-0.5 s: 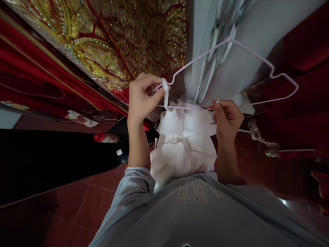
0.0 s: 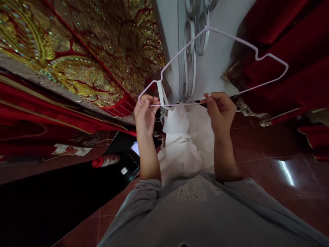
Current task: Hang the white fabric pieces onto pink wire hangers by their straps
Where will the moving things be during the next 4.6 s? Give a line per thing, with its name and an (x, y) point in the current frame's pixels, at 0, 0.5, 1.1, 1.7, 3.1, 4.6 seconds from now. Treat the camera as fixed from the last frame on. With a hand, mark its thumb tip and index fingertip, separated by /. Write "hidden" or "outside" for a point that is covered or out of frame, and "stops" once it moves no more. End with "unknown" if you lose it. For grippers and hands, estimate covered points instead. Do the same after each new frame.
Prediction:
white garment with straps: (185, 139) (204, 141) (200, 139) (200, 133) (193, 133) (200, 131)
left hand: (150, 95)/(151, 99) (176, 102)/(174, 103) (166, 99)/(165, 100) (165, 95)/(166, 99) (117, 108)/(128, 93) (171, 97)/(173, 102)
right hand: (207, 97)/(205, 98) (222, 94)/(213, 93) (260, 65)/(277, 52) (251, 84)/(258, 81) (216, 94)/(210, 100) (231, 87)/(233, 83)

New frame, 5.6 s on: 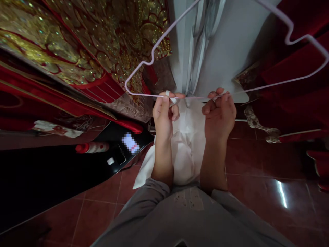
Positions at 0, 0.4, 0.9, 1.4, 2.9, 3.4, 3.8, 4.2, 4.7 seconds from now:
pink wire hanger: (206, 97) (204, 99) (213, 97) (209, 97) (198, 95) (200, 94) (202, 94) (207, 95) (209, 96)
left hand: (169, 93)/(173, 100) (134, 101)/(135, 95) (140, 82)/(133, 67) (131, 71)/(134, 84) (153, 86)/(151, 91) (156, 87)/(153, 92) (159, 88)/(157, 93) (161, 106)/(162, 106) (99, 87)/(108, 76)
right hand: (228, 91)/(217, 93) (230, 92)/(220, 99) (228, 93)/(218, 98) (225, 93)/(215, 98) (263, 68)/(274, 54) (251, 95)/(251, 96) (221, 93)/(213, 92) (223, 92)/(219, 96) (219, 94)/(218, 96)

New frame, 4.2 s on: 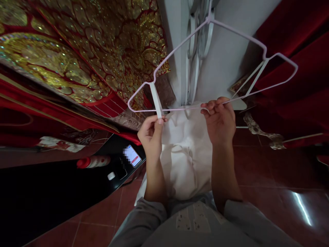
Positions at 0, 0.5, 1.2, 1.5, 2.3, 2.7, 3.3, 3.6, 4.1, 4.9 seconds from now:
pink wire hanger: (206, 106) (207, 106) (198, 104) (202, 104) (201, 104) (207, 104) (213, 105) (209, 107) (207, 107) (198, 106)
white garment with straps: (184, 151) (183, 148) (188, 147) (190, 147) (190, 145) (191, 148) (187, 148) (186, 148) (186, 148) (189, 146)
left hand: (163, 118)/(164, 117) (105, 103)/(114, 94) (148, 99)/(155, 108) (150, 100)/(157, 108) (150, 101)/(157, 109) (157, 103)/(163, 110) (132, 111)/(134, 111) (152, 103)/(142, 98) (141, 97)/(141, 99) (155, 108)/(158, 109)
right hand: (220, 102)/(216, 105) (217, 104)/(216, 106) (239, 106)/(247, 101) (229, 100)/(231, 104) (315, 87)/(309, 67) (230, 108)/(224, 105) (229, 99)/(221, 105) (224, 102)/(218, 107) (219, 104)/(212, 109) (283, 91)/(297, 83)

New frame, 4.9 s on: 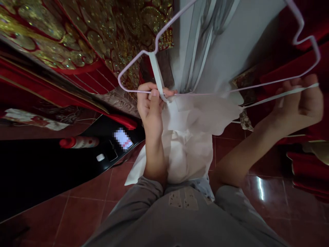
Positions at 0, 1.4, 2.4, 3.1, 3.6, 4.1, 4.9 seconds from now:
pink wire hanger: (206, 93) (208, 100) (207, 100) (207, 98) (207, 98) (211, 97) (215, 97)
white garment with straps: (186, 136) (178, 138) (183, 137) (186, 138) (186, 139) (187, 138) (184, 137)
left hand: (155, 89)/(158, 91) (161, 100)/(164, 107) (161, 89)/(167, 100) (156, 87)/(163, 98) (155, 88)/(162, 98) (156, 87)/(164, 98) (135, 94)/(134, 91)
right hand: (291, 90)/(310, 83) (232, 95)/(217, 104) (231, 96)/(215, 103) (248, 95)/(245, 100) (248, 99)/(248, 98) (292, 104)/(283, 95) (238, 90)/(226, 95)

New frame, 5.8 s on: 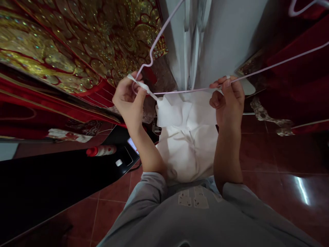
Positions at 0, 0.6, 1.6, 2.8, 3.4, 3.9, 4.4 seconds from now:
pink wire hanger: (213, 87) (203, 87) (197, 89) (199, 89) (206, 90) (207, 90) (193, 93)
white garment with straps: (186, 134) (185, 135) (188, 134) (185, 135) (182, 137) (179, 135) (178, 137)
left hand: (144, 84)/(135, 77) (139, 78)/(131, 81) (151, 83)/(155, 88) (151, 88)/(155, 90) (166, 104)/(165, 103) (93, 97)/(99, 86) (147, 95)/(153, 101)
right hand: (227, 74)/(219, 84) (217, 75)/(210, 85) (284, 50)/(299, 32) (224, 83)/(225, 79) (216, 84)/(209, 93) (220, 83)/(211, 93) (210, 85)/(204, 88)

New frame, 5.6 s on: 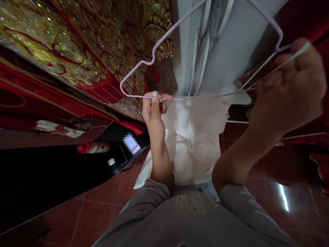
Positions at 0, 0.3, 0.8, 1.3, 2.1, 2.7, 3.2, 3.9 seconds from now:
pink wire hanger: (206, 97) (208, 95) (213, 97) (215, 96) (217, 97) (209, 94) (215, 97) (208, 97)
left hand: (156, 94)/(160, 100) (157, 93)/(161, 100) (162, 96)/(166, 102) (136, 99)/(133, 94) (158, 62)/(151, 80) (164, 89)/(160, 95) (161, 90)/(156, 96) (157, 87)/(153, 96)
right hand: (297, 65)/(288, 51) outside/(316, 58) (235, 89)/(224, 92) (236, 85)/(226, 95) (238, 86)/(226, 97) (224, 92)/(220, 99) (299, 101)/(317, 84) (292, 63)/(308, 59)

